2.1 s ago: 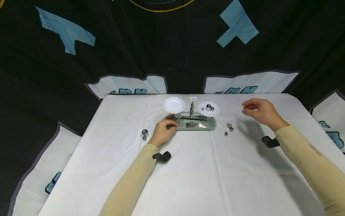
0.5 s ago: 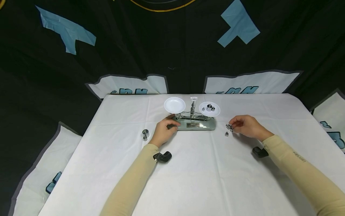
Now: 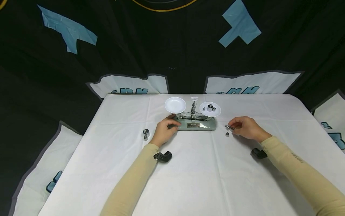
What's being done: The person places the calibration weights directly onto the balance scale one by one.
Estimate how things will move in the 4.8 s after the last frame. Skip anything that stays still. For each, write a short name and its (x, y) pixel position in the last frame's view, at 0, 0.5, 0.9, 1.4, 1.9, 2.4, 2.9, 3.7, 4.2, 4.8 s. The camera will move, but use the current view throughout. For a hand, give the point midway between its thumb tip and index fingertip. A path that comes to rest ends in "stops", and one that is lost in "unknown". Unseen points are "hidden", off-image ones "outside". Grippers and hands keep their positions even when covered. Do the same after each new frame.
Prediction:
small steel calibration weight: (232, 129) (232, 129) (232, 129) (232, 126) (234, 113) (224, 105) (213, 107) (209, 110) stops
right hand: (226, 130) (226, 130) (225, 130) (227, 127) (228, 115) (218, 107) (209, 109) (206, 112) stops

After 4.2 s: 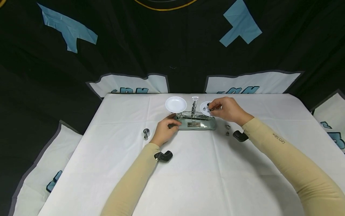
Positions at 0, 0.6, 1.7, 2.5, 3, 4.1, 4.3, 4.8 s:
right hand: (206, 112) (206, 112) (225, 107) (225, 114) (222, 123) (221, 126) stops

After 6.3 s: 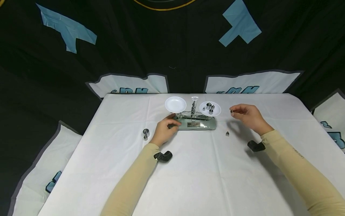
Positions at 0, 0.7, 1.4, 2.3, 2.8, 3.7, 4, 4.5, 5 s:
small steel calibration weight: (232, 111) (228, 108) (221, 108) (215, 109) stops
right hand: (225, 112) (222, 107) (217, 107) (211, 109) (209, 109) (211, 109) (218, 108) (228, 113) (228, 123)

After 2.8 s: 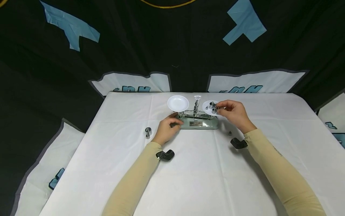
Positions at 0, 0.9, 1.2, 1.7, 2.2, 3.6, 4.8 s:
right hand: (212, 109) (214, 108) (221, 107) (231, 113) (231, 123) (223, 131) (224, 131)

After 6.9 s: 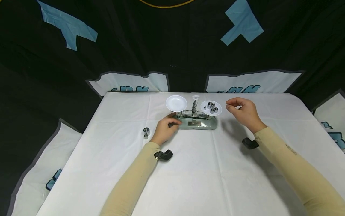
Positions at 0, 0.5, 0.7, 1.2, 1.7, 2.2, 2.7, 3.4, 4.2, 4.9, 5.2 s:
tiny steel calibration weight: (227, 105) (220, 104) (218, 103) (214, 105) (212, 106) (212, 107) (211, 107) (212, 108) (208, 109) stops
right hand: (222, 105) (216, 103) (214, 103) (211, 105) (209, 105) (210, 106) (210, 107) (210, 107) (232, 105) (221, 117) (214, 119)

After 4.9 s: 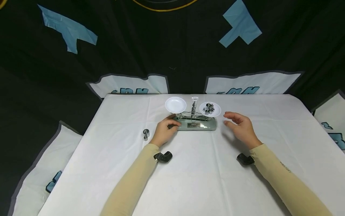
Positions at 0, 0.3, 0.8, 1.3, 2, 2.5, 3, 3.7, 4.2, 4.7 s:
left hand: (175, 126) (175, 126) (175, 126) (175, 126) (175, 125) (175, 126) (175, 126) (174, 125) (163, 123) (147, 125)
right hand: (220, 119) (213, 120) (208, 124) (205, 127) stops

